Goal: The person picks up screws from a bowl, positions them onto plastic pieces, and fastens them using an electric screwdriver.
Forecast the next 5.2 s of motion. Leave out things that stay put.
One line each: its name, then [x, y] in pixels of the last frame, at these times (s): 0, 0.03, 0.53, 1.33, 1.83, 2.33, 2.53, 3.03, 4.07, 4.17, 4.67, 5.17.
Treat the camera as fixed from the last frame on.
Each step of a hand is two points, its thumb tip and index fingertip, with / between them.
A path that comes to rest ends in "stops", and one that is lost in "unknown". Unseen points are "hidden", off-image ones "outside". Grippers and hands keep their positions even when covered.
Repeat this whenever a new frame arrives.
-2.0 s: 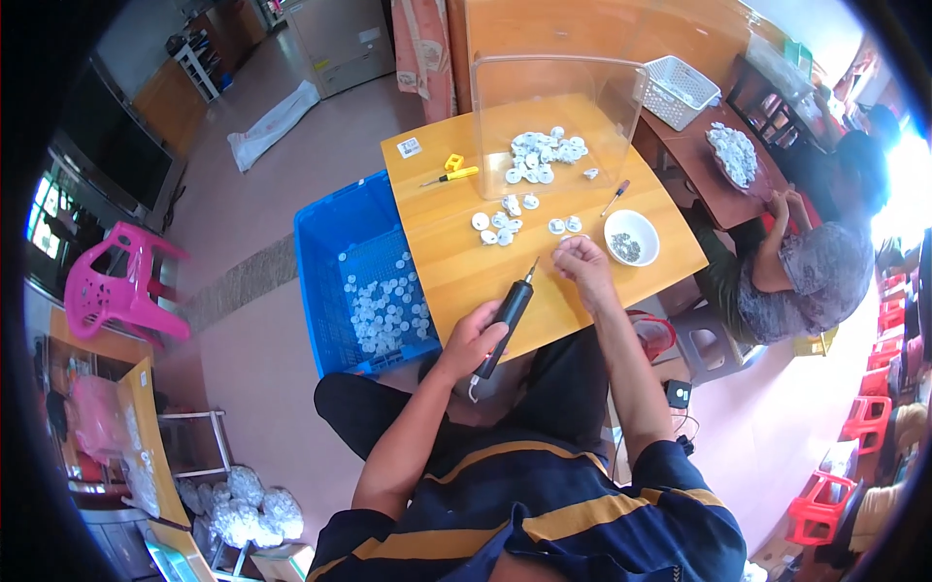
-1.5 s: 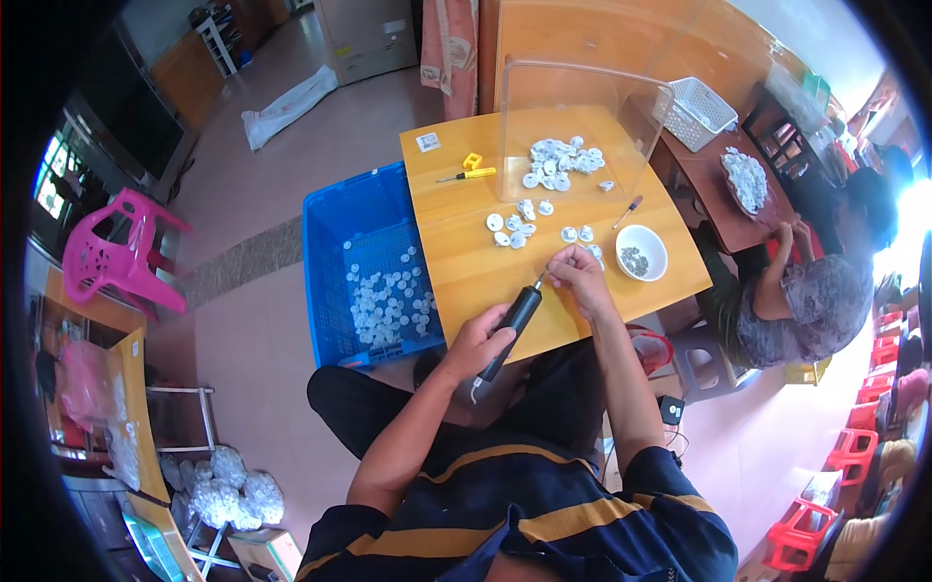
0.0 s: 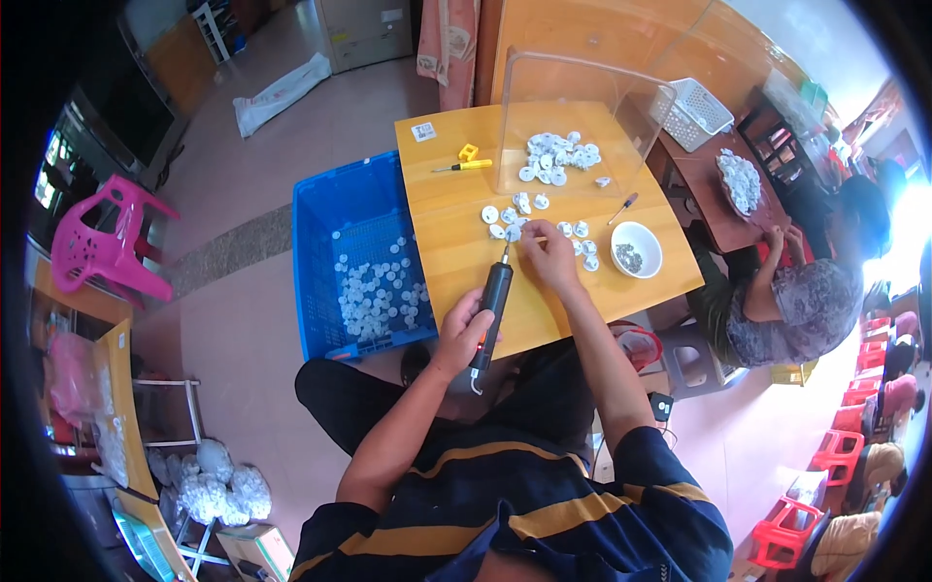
round white plastic piece: [513, 233] [514, 232] [517, 237] [537, 247] stops

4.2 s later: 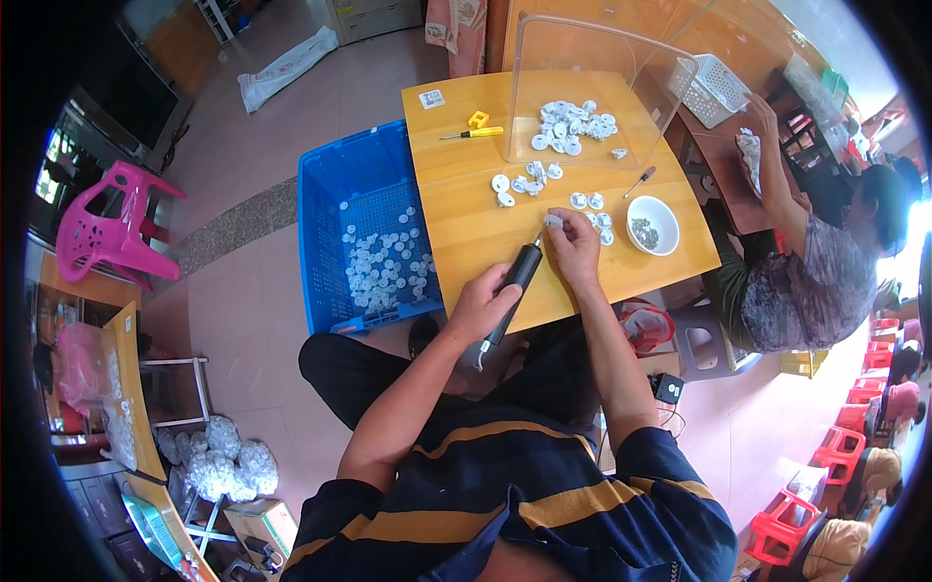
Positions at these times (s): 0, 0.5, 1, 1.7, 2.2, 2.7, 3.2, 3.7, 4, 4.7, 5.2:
round white plastic piece: [553, 221] [552, 222] [553, 222] [554, 224] [553, 225] [554, 226] [552, 225] [557, 227] [575, 225] [577, 217] [577, 217]
right hand: [552, 224]/[552, 214] [551, 224]/[551, 215] [549, 225]/[550, 216] [548, 227]/[548, 216] [547, 228]/[547, 217] [547, 229]/[546, 218] [544, 228]/[544, 216] [555, 228]/[560, 221] [573, 227]/[579, 217] [640, 215]/[643, 215] [636, 213]/[640, 215]

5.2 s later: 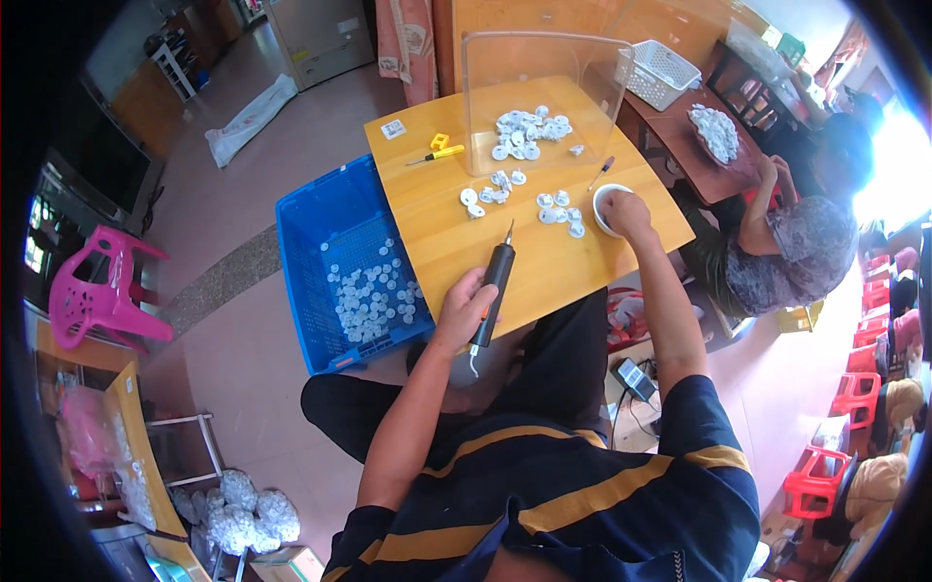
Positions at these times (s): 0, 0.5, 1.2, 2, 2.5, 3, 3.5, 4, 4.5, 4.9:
round white plastic piece: [475, 211] [475, 211] [475, 211] [475, 211] [475, 211] [475, 211] [475, 211] [474, 211] [518, 218] [520, 230]
left hand: [494, 288]/[498, 274] [492, 289]/[496, 276] [495, 296]/[500, 276] [498, 295]/[503, 277] [497, 296]/[503, 278] [497, 296]/[499, 277] [491, 294]/[493, 272] [477, 290]/[479, 268] stops
right hand: [604, 204]/[609, 205] [609, 187]/[613, 185] [528, 219]/[529, 214] [528, 218]/[529, 213] [527, 218]/[527, 213] [519, 216]/[519, 205] [513, 217]/[510, 207] [474, 224]/[475, 206] [510, 223]/[512, 211] [503, 236]/[507, 224]

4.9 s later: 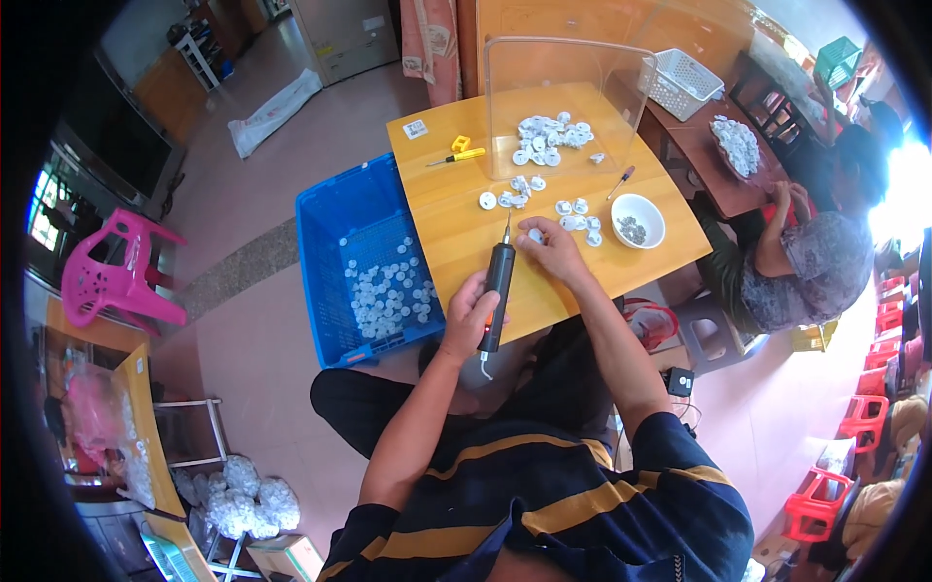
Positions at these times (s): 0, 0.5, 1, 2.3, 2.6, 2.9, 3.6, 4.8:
left hand: [495, 293]/[498, 272] [495, 297]/[498, 275] [497, 299]/[499, 275] [512, 300]/[513, 286] stops
right hand: [519, 241]/[524, 229] [528, 237]/[529, 225] [531, 235]/[533, 228] stops

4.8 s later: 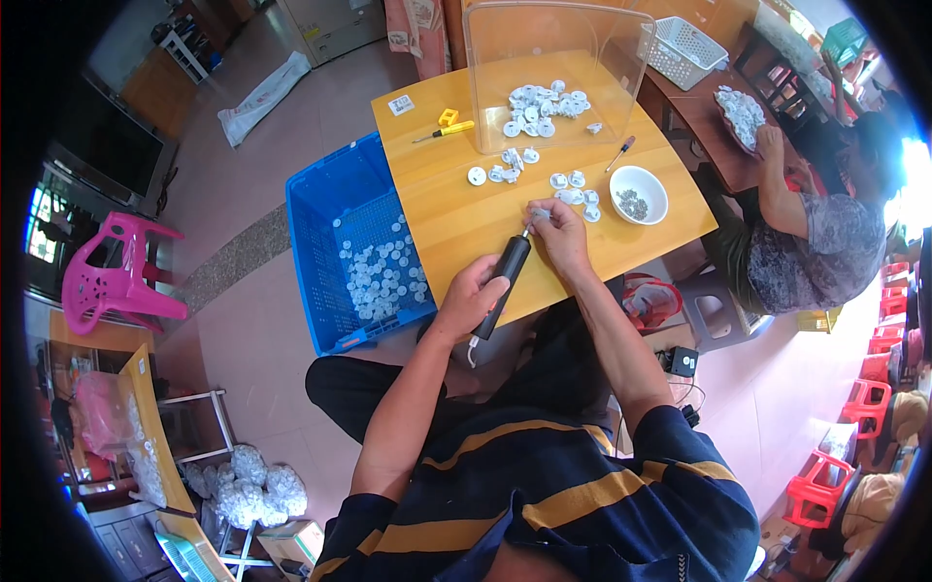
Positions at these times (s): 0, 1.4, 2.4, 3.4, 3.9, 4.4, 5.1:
round white plastic piece: [540, 214] [561, 216] [557, 190] stops
right hand: [532, 213]/[529, 206] [561, 229]/[554, 216] [627, 198]/[634, 197] [625, 195]/[629, 196] [623, 194]/[633, 197] [605, 175]/[599, 180] [539, 194]/[536, 204]

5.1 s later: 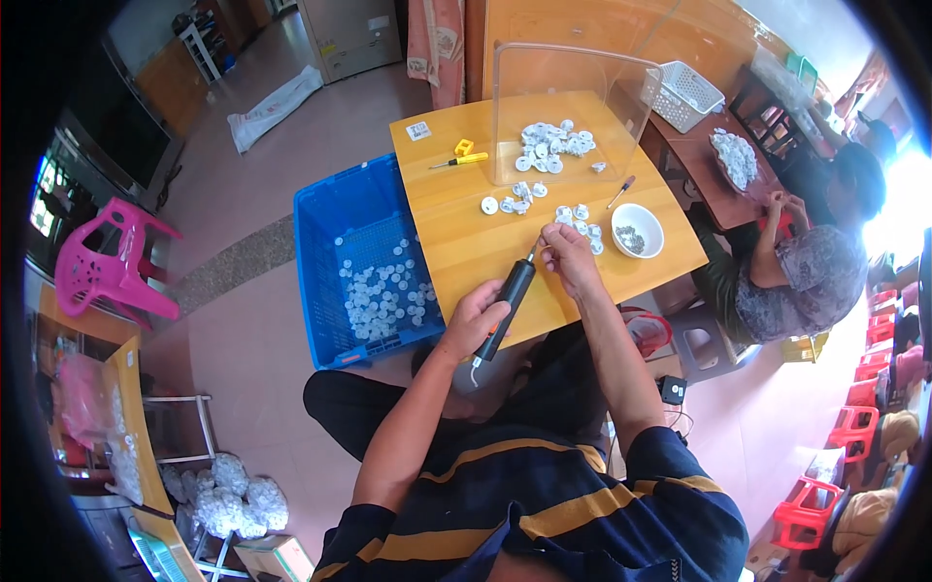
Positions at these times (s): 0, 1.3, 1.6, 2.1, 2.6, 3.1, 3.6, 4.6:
black electric screwdriver: [505, 304] [500, 303] [496, 298] [497, 299] [469, 285] [471, 289] [494, 311] [499, 313]
round white plastic piece: [520, 207] [520, 207] [522, 208] [522, 216] [533, 234] stops
left hand: [508, 305]/[514, 289] [503, 302]/[510, 287] [497, 300]/[503, 281] [497, 299]/[502, 280] [460, 282]/[480, 275] [461, 284]/[481, 275] [495, 304]/[501, 295] [500, 312]/[505, 299]
right hand: [547, 226]/[543, 235] [542, 215]/[535, 220] [525, 209]/[533, 208] [523, 216]/[527, 209] [536, 236]/[538, 229] [538, 261]/[540, 260] [556, 256]/[557, 254] [544, 249]/[547, 250]

